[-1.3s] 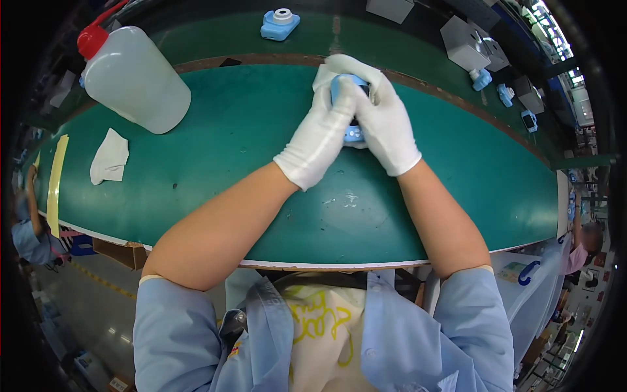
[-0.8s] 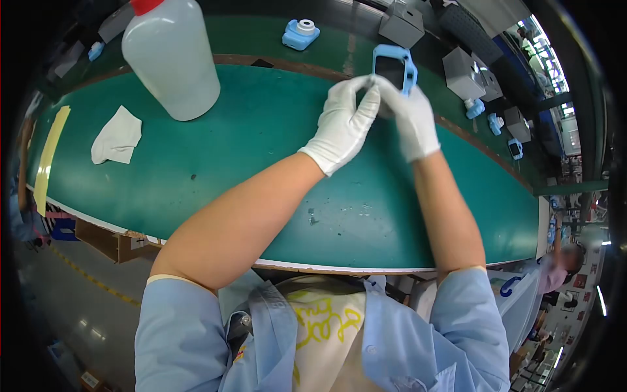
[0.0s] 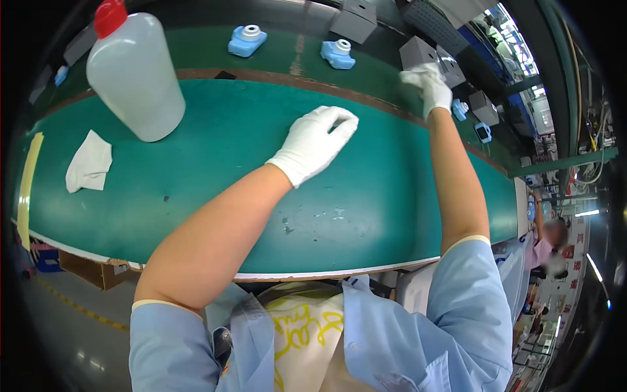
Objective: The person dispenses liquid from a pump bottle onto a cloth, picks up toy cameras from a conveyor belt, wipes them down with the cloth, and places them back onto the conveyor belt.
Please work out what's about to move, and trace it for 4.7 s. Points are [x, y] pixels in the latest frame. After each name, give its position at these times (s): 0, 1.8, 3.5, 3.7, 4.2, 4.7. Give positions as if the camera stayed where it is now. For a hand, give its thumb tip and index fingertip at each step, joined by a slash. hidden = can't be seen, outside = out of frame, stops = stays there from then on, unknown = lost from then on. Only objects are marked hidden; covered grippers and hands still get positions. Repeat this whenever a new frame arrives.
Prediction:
light blue toy camera: hidden [339, 107] [362, 62] stops
light blue toy camera: [459, 110] [459, 110] [459, 110] [459, 110] [419, 76] [319, 138]
white wiping cloth: [415, 76] [322, 118] [394, 75] [448, 82] [419, 100] [333, 160]
left hand: [350, 123]/[347, 122] [346, 139]/[349, 121] [346, 109]/[357, 127] [346, 107]/[358, 127] [342, 106]/[356, 123] [333, 101]/[337, 102]
right hand: [420, 73]/[417, 72] [314, 142]/[306, 113] [403, 67]/[399, 56] [455, 75]/[454, 72] [413, 73]/[415, 74] [326, 116]/[323, 110]

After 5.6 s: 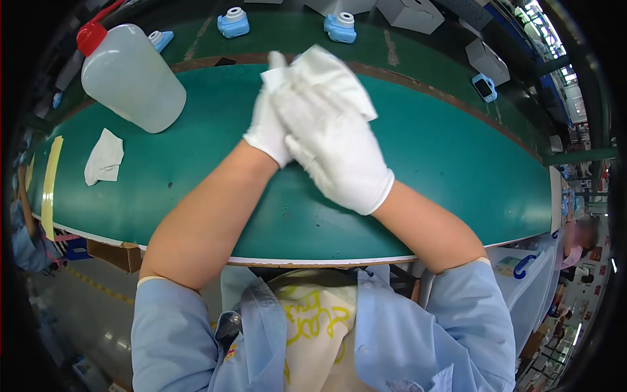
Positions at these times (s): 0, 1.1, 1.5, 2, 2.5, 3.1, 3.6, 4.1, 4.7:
light blue toy camera: hidden hidden [335, 68] [314, 38] [297, 17] stops
light blue toy camera: [484, 87] [484, 87] [484, 87] [484, 87] [484, 87] [330, 82] [316, 89] [302, 70] [345, 140]
white wiping cloth: [331, 80] [351, 68] [349, 99] [400, 25] [462, 58] [338, 49] [338, 69] [310, 97] [350, 74]
left hand: [306, 77]/[335, 71] [293, 62]/[333, 70] [350, 75]/[333, 49] [362, 105]/[359, 87] [361, 104]/[363, 99] [350, 83]/[348, 74] [302, 53]/[322, 58] [254, 53]/[317, 60] [340, 76]/[355, 88]
right hand: [299, 136]/[286, 96] [318, 110]/[318, 78] [348, 75]/[322, 72] [405, 36]/[398, 30] [465, 60]/[465, 48] [366, 59]/[347, 62] [326, 104]/[326, 86] [288, 133]/[283, 114] [344, 91]/[336, 63]

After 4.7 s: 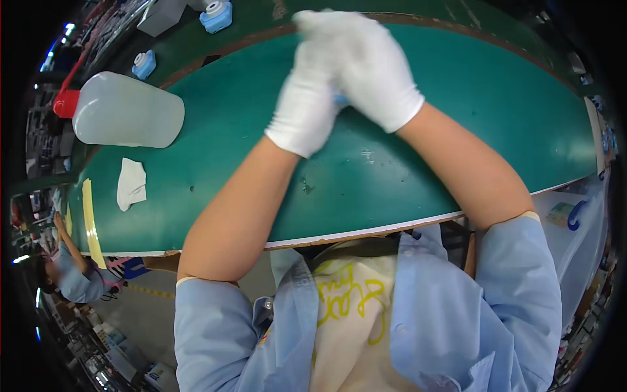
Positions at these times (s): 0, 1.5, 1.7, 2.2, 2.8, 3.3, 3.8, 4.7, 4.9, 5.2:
light blue toy camera: [339, 96] outside outside stops
white wiping cloth: [323, 24] [398, 2] [346, 33] [319, 84] hidden hidden hidden [296, 102] [295, 103] [291, 105]
left hand: [309, 30]/[341, 38] [352, 59]/[351, 50] [278, 31]/[304, 28] [288, 34]/[307, 33] [589, 237]/[607, 172] unknown
right hand: [323, 45]/[304, 19] outside [345, 1]/outside [295, 60]/[292, 73] [300, 52]/[295, 67] [294, 61]/[282, 80] [276, 78]/[266, 89] [267, 88]/[273, 90] stops

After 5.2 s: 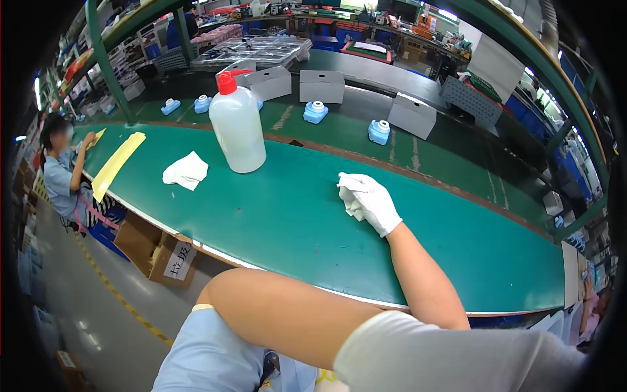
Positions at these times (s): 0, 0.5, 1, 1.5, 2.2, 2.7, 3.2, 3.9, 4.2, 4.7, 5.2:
white wiping cloth: [351, 199] [349, 202] [349, 201] [348, 199] [349, 199] [347, 198] [351, 197] [351, 197] [375, 189] [366, 194] [371, 184]
left hand: [518, 391]/[525, 389] outside [446, 332]/[469, 335] outside outside/[506, 379] outside/[524, 365] [473, 379]/[501, 355] [495, 313]/[531, 310] [369, 144]/[369, 138] [359, 169]/[369, 173] [363, 172]/[373, 173]
right hand: [345, 180]/[342, 184] [347, 181]/[342, 177] [341, 183]/[339, 183] [340, 190]/[338, 183] [342, 195]/[338, 183] [351, 194]/[339, 187] [345, 190]/[341, 184] [347, 188]/[341, 183] [386, 168]/[375, 165] [371, 174]/[359, 168] [374, 170]/[362, 178]

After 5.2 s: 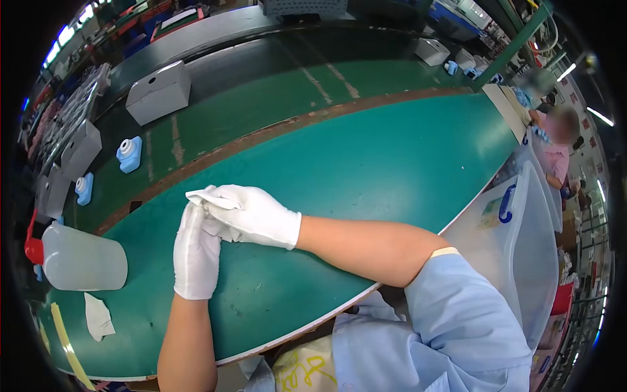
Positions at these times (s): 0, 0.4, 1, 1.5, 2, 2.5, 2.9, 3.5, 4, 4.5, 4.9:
white wiping cloth: [216, 211] [223, 207] [237, 200] [244, 196] [255, 191] [263, 187] [269, 183] [281, 179] [293, 173] [294, 172] [299, 170]
left hand: [195, 206]/[212, 187] [200, 203]/[216, 184] [213, 195]/[228, 179] [222, 191]/[235, 174] [232, 186]/[244, 170] [242, 179]/[253, 165] [250, 175]/[260, 162] [261, 170]/[271, 158] unknown
right hand: [202, 199]/[201, 214] [211, 198]/[212, 211] [225, 192]/[222, 203] [236, 185]/[232, 200] [247, 181]/[243, 193] [255, 181]/[246, 187] [263, 171]/[260, 189] [275, 166]/[269, 181] [287, 163]/[278, 177] [292, 155]/[285, 176] [298, 160]/[278, 165]

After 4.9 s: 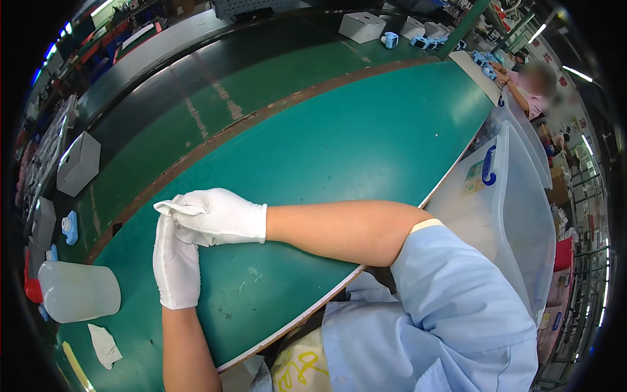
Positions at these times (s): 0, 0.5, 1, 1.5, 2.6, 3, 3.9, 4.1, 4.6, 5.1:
white wiping cloth: [185, 217] [191, 212] [192, 210] [193, 208] [195, 182] [193, 194] [239, 199] [245, 199] [256, 227] [264, 221]
right hand: [173, 214]/[166, 217] [177, 209]/[171, 212] [180, 208]/[175, 210] [180, 201]/[184, 216] [207, 144]/[194, 150] [201, 154]/[187, 151] [222, 121]/[213, 124] [223, 127]/[214, 129] [248, 234]/[271, 224] [254, 201]/[256, 180]

